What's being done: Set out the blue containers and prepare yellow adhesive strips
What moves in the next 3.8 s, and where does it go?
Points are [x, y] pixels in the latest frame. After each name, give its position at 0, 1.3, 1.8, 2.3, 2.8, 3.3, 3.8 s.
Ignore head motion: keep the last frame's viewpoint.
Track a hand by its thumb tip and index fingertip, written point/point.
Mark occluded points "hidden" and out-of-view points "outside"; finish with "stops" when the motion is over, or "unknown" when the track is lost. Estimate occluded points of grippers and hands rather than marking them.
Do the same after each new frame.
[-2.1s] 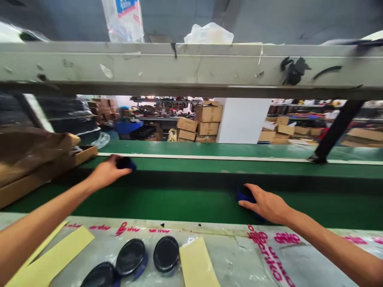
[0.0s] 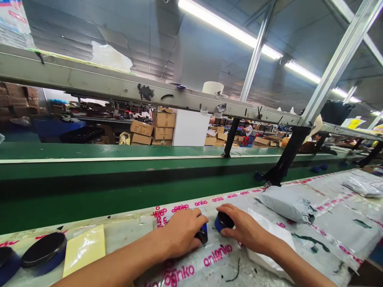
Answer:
blue container with black lid: [259, 176] [255, 173] [233, 208] [242, 219] [236, 223] stops
yellow adhesive strip sheet: [84, 249] [84, 249] [84, 249] [84, 249] [84, 249] outside outside
right hand: [226, 231]/[215, 210] [250, 174]/[251, 170] [232, 215]/[228, 204] [235, 214]/[231, 201] outside/[109, 254] unknown

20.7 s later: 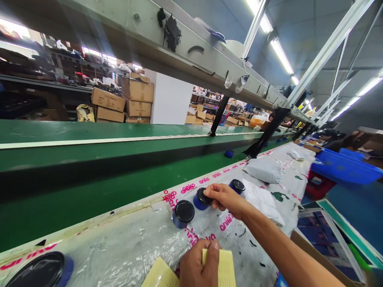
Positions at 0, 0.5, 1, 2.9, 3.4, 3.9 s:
left hand: [216, 238]/[218, 261] [215, 239]/[219, 262] [215, 240]/[218, 263] [214, 237]/[210, 245] unknown
right hand: [203, 192]/[209, 196] [203, 192]/[208, 196] [204, 190]/[206, 189] [218, 249]/[217, 246] [222, 251]/[221, 245] [221, 251]/[222, 249]

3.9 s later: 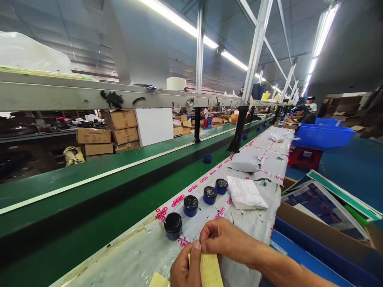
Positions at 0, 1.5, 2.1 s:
yellow adhesive strip sheet: [209, 269] [229, 275] [228, 280]
left hand: [199, 240]/[205, 259] [217, 260]/[225, 268] [216, 260]/[224, 267]
right hand: [202, 250]/[204, 248] [167, 227]/[179, 229] [165, 225]/[175, 226]

